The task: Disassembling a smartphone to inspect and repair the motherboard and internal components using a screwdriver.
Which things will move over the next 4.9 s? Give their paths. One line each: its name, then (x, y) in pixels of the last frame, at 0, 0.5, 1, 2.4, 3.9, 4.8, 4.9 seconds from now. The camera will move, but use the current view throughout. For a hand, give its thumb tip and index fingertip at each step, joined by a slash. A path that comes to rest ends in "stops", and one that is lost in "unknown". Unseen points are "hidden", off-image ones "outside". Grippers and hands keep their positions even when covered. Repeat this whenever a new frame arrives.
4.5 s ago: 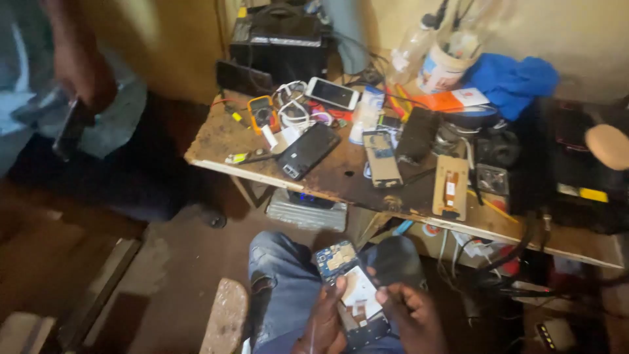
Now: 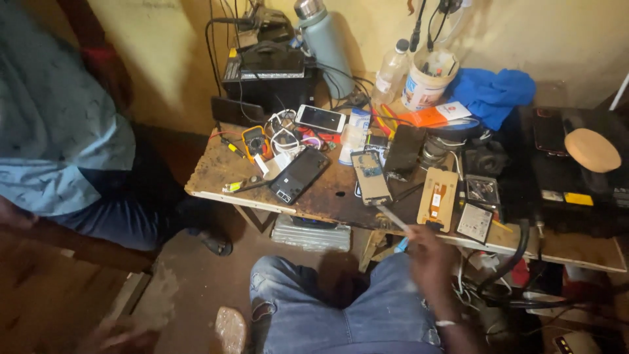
phone frame with silver padded plate: (371, 178) (371, 178) (365, 176) (340, 264) (342, 320) (338, 287) (340, 276)
blue phone motherboard: (369, 164) (369, 164) (369, 164) (339, 249) (392, 265) (393, 238) (395, 235)
thin metal screwdriver: (393, 218) (330, 191) (326, 198) stops
right hand: (412, 236)/(409, 228) (338, 205)/(342, 195) (354, 197)/(377, 171) (344, 265)/(352, 234) (406, 272)/(398, 258) (406, 220)/(397, 225) (407, 221)/(399, 228)

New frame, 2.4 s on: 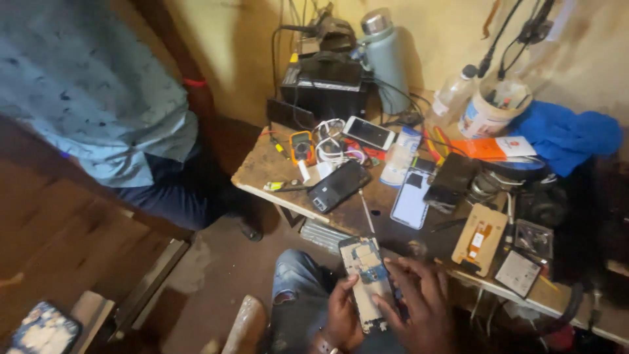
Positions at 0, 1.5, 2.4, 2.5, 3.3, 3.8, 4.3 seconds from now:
phone frame with silver padded plate: (368, 283) (360, 338) (362, 303) (365, 293) (332, 223) (327, 223) (327, 221)
blue phone motherboard: (369, 265) (420, 293) (426, 264) (429, 262) (365, 255) (361, 268) (367, 216)
left hand: (355, 277)/(374, 266) (354, 317)/(374, 303) (364, 278)/(389, 295) (363, 274)/(394, 282) (324, 200)/(350, 193) (317, 198)/(342, 188) (314, 198)/(343, 190)
right hand: (374, 292)/(387, 263) (435, 310)/(429, 293) (445, 254)/(434, 257) (446, 255)/(435, 260) (379, 239)/(374, 237) (373, 248)/(368, 247) (376, 207)/(374, 204)

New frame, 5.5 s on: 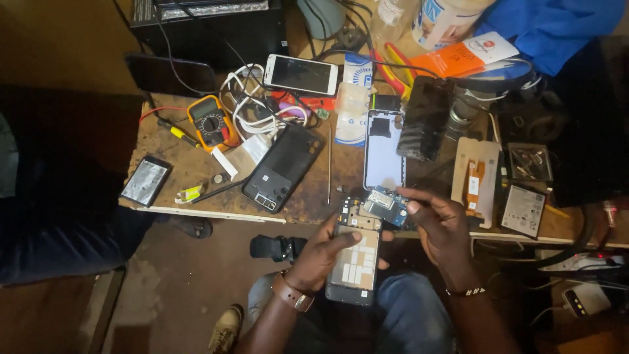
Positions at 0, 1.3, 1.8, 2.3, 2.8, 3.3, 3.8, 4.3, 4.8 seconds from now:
blue phone motherboard: (386, 207) (407, 190) (411, 199) (369, 214) (367, 216) (365, 219) (363, 217) (365, 213) (361, 218)
left hand: (362, 234)/(372, 210) (351, 247)/(363, 213) (364, 247)/(361, 200) (360, 249)/(359, 200) (364, 249)/(364, 200) (364, 247)/(365, 199) (360, 239)/(365, 199) (352, 232)/(363, 200) (355, 234)/(367, 203)
right hand: (411, 206)/(401, 192) (421, 195)/(421, 185) (418, 185)/(411, 178) (376, 198)/(362, 184) (375, 211)/(355, 196) (376, 215)/(356, 200) (368, 213)/(355, 195) (398, 198)/(380, 185) (372, 206)/(361, 197)

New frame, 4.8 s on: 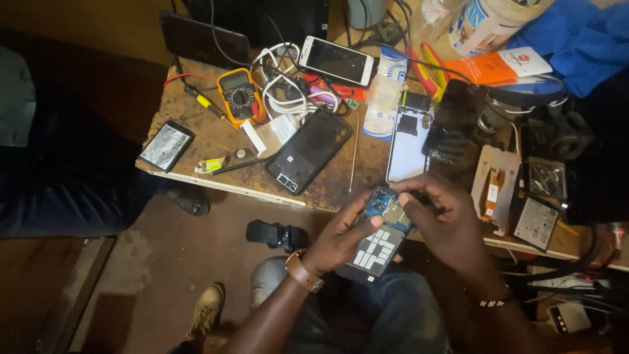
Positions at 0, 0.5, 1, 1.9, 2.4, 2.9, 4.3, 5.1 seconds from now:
phone frame with silver padded plate: (377, 236) (377, 238) (375, 231) (375, 232) (372, 231) (363, 222) (367, 227) (360, 222)
blue phone motherboard: (388, 208) (388, 210) (384, 200) (385, 201) (381, 198) (367, 186) (372, 190) (362, 186)
left hand: (381, 223)/(394, 195) (380, 223)/(392, 197) (374, 214)/(381, 188) (369, 210)/(382, 189) (366, 205)/(377, 186) (350, 202)/(353, 183) (370, 215)/(368, 183) (378, 217)/(360, 177)
right hand: (401, 198)/(391, 188) (402, 197)/(388, 185) (412, 211)/(404, 189) (417, 206)/(405, 192) (401, 212)/(402, 188) (417, 265)/(407, 259) (384, 262)/(382, 272) (389, 256)/(386, 250)

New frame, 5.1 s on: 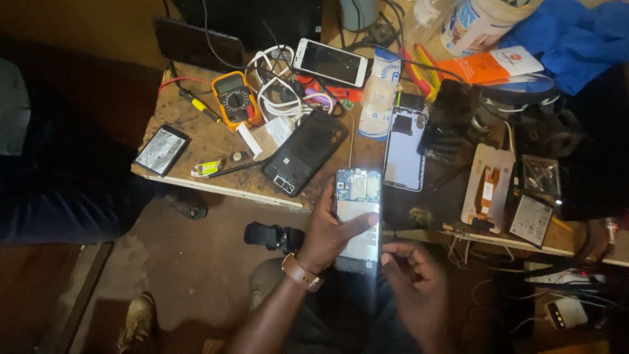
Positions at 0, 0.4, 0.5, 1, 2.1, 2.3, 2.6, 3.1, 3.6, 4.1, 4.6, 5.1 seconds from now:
phone frame with silver padded plate: (358, 221) (357, 220) (358, 221) (358, 221) (372, 234) (368, 232) (370, 229) (370, 228) (370, 226) (370, 226) (369, 227) (358, 227)
blue phone motherboard: (359, 186) (358, 184) (358, 184) (359, 186) (378, 203) (374, 199) (375, 202) (374, 202) (374, 204) (373, 206) (369, 210) (353, 213)
left hand: (375, 217)/(357, 176) (374, 214)/(356, 178) (375, 214)/(356, 178) (377, 216)/(356, 176) (386, 230)/(370, 186) (384, 226)/(370, 185) (386, 227)/(375, 195) (385, 226)/(375, 193) (386, 224)/(377, 187) (385, 225)/(377, 188) (382, 225)/(376, 188) (374, 223)/(366, 200)
right hand: (388, 255)/(384, 249) (383, 259)/(380, 255) (383, 258)/(380, 255) (383, 257)/(381, 259) (399, 232)/(393, 235) (402, 227)/(401, 218) (396, 224)/(401, 222) (398, 222)/(399, 222) (395, 219)/(395, 219) (393, 218)/(395, 223) (391, 224)/(395, 215) (377, 228)/(379, 224)

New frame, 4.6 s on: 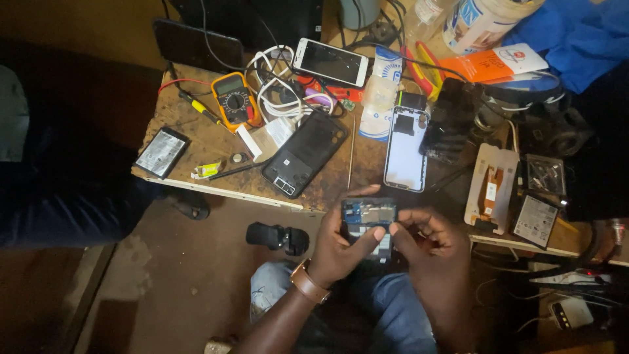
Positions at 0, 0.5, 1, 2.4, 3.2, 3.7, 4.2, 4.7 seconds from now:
phone frame with silver padded plate: (370, 230) (358, 230) (357, 229) (360, 222) stops
blue phone motherboard: (370, 212) (353, 216) (353, 214) (359, 214) (358, 213) stops
left hand: (383, 228)/(377, 190) (375, 226)/(367, 202) (374, 223)/(363, 199) (374, 222)/(361, 192) (373, 219)/(364, 190) (372, 220)/(360, 203) (373, 220)/(362, 205) (371, 218)/(364, 207)
right hand: (393, 226)/(396, 218) (378, 231)/(380, 227) (381, 228)/(379, 223) (388, 223)/(384, 215) (386, 219)/(384, 216) (381, 229)/(382, 221) (382, 220)/(383, 219) (382, 217)/(381, 218)

